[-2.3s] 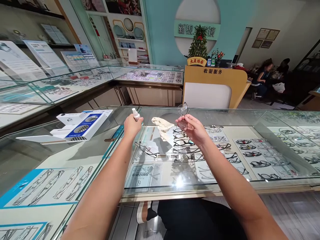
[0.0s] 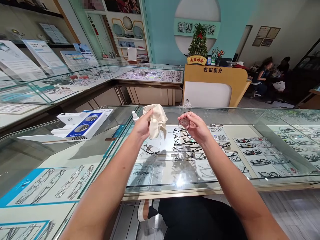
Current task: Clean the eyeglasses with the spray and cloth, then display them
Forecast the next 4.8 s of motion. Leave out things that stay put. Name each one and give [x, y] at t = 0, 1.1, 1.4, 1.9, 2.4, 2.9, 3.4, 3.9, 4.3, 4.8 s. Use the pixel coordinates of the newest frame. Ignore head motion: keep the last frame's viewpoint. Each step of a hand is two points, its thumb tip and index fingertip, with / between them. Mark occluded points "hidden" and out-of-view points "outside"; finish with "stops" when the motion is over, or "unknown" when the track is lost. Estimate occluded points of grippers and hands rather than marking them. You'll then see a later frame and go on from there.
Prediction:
cream cleaning cloth: [156, 119] [174, 129] [174, 129] [175, 128] [174, 130] [165, 123] [169, 127] [174, 127] [174, 130] [165, 126]
round thin-rimmed eyeglasses: [185, 114] [183, 114] [182, 114] [179, 115] [176, 116] [165, 110] [172, 116] [179, 116] stops
left hand: [156, 109]/[157, 111] [176, 119]/[173, 123] [178, 121]/[175, 125] [182, 124]/[172, 124] [182, 125]/[180, 130] [171, 116]/[168, 122] [173, 116]/[169, 125] [182, 126]/[177, 127] [176, 119]/[174, 130] [161, 109]/[168, 118]
right hand: [187, 114]/[187, 117] [183, 115]/[184, 118] [181, 116]/[182, 119] [180, 118]/[180, 120] [177, 120]/[178, 122] [172, 124]/[174, 119] [175, 121]/[177, 123] [179, 118]/[176, 120] [177, 120]/[176, 122] [181, 118]/[180, 122]

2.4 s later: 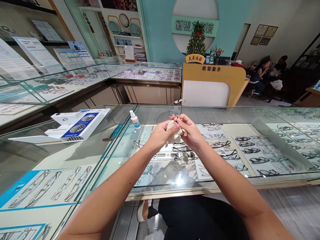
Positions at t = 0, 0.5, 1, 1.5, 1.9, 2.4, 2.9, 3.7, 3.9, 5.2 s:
cream cleaning cloth: [174, 129] [164, 122] [167, 126] [173, 126] [173, 129] [165, 124] [165, 124] [165, 128] [165, 127] [166, 125]
round thin-rimmed eyeglasses: [175, 115] [163, 109] [171, 114] [179, 115] [177, 115] [178, 116] [171, 121] [169, 126] [169, 126] [172, 125]
left hand: [181, 124]/[179, 129] [170, 115]/[167, 121] [172, 115]/[168, 124] [182, 125]/[176, 126] [176, 118]/[174, 129] [159, 107]/[167, 117] [174, 119]/[172, 122] [169, 115]/[168, 126] [168, 115]/[169, 123] [174, 125]/[174, 117]
right hand: [177, 119]/[177, 121] [171, 123]/[173, 118] [174, 120]/[176, 122] [178, 117]/[176, 119] [176, 119]/[175, 121] [180, 116]/[180, 121] [173, 123]/[173, 128] [167, 130]/[168, 132] [170, 127]/[170, 131] [173, 126]/[173, 129]

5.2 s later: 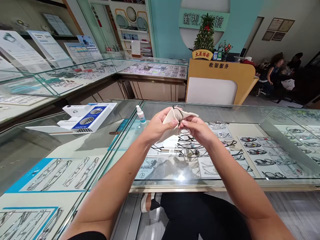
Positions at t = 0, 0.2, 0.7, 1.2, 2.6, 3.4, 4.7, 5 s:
cream cleaning cloth: [173, 121] [174, 123] [176, 121] [173, 118] [173, 120] [166, 122] [167, 128] [167, 128]
round thin-rimmed eyeglasses: [178, 121] [176, 122] [180, 122] [181, 118] [179, 118] [196, 105] [178, 109] [186, 88]
left hand: [182, 121]/[181, 113] [181, 114]/[178, 118] [184, 119]/[181, 115] [166, 100]/[176, 104] [169, 104]/[178, 105] [164, 103]/[163, 100] [177, 115]/[161, 102] [182, 96]/[165, 77]
right hand: [180, 122]/[180, 125] [176, 126]/[176, 129] [179, 123]/[178, 125] [184, 117]/[183, 122] [181, 120]/[180, 125] [196, 105]/[195, 111] [186, 118]/[192, 104] [196, 98]/[205, 82]

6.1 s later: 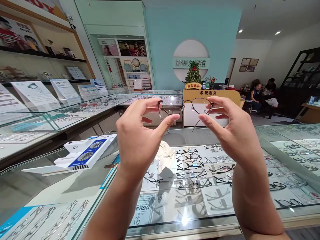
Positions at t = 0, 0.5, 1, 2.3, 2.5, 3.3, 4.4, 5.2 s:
round thin-rimmed eyeglasses: [186, 105] [187, 109] [188, 107] [184, 103] [184, 104] [183, 104] [183, 99] [177, 99]
left hand: [182, 117]/[164, 102] [187, 120]/[169, 104] [187, 120]/[168, 104] [175, 114]/[163, 97] [176, 115]/[164, 98] [180, 117]/[163, 98] [178, 110]/[161, 91] [173, 109]/[148, 88]
right hand: [200, 115]/[204, 101] [201, 118]/[205, 106] [200, 118]/[204, 105] [196, 113]/[200, 98] [194, 114]/[200, 100] [199, 115]/[199, 100] [201, 108]/[199, 92] [195, 109]/[195, 93]

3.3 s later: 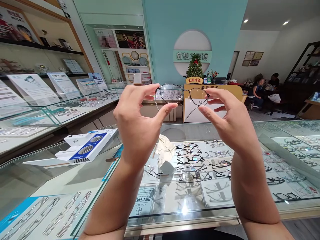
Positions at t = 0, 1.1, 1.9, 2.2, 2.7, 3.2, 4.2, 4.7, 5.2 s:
round thin-rimmed eyeglasses: [183, 95] [184, 90] [178, 89] [178, 90] [178, 92] [178, 93] [182, 93] [189, 106] [189, 115]
left hand: [181, 109]/[163, 88] [178, 102]/[160, 81] [173, 101]/[146, 77] [174, 100]/[148, 77] [175, 105]/[148, 79] [171, 104]/[144, 81] [184, 105]/[159, 78] [185, 111]/[177, 91] [188, 118]/[183, 96]
right hand: [200, 108]/[201, 91] [203, 100]/[202, 82] [197, 101]/[196, 84] [208, 93]/[200, 89] [208, 91]/[204, 91] [210, 92]/[205, 89] [212, 90]/[205, 86] [198, 100]/[197, 98] [189, 115]/[194, 119]

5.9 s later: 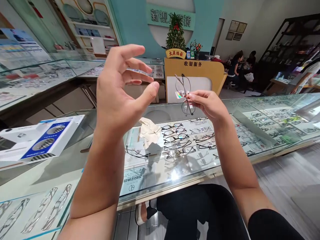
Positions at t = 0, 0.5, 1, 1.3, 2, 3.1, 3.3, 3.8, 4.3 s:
round thin-rimmed eyeglasses: [185, 95] [204, 129] [200, 126] [205, 125] stops
dark narrow-framed eyeglasses: [198, 120] [198, 120] [198, 120] [198, 120] [198, 115] [171, 122] [170, 121] [168, 122] [167, 121]
left hand: [167, 92]/[151, 52] [165, 94]/[165, 86] [165, 96]/[166, 93] [165, 96]/[164, 94] [162, 98]/[162, 97] [172, 123]/[169, 123] [170, 121]/[167, 122] [171, 123]/[164, 123] [170, 121]/[164, 123]
right hand: [187, 95]/[188, 97] [204, 118]/[207, 120] [202, 120]/[205, 121] [206, 108]/[208, 110] [200, 106]/[201, 106] [174, 109]/[177, 115] [176, 110]/[180, 117] [167, 121]/[170, 122] [169, 121]/[171, 123]

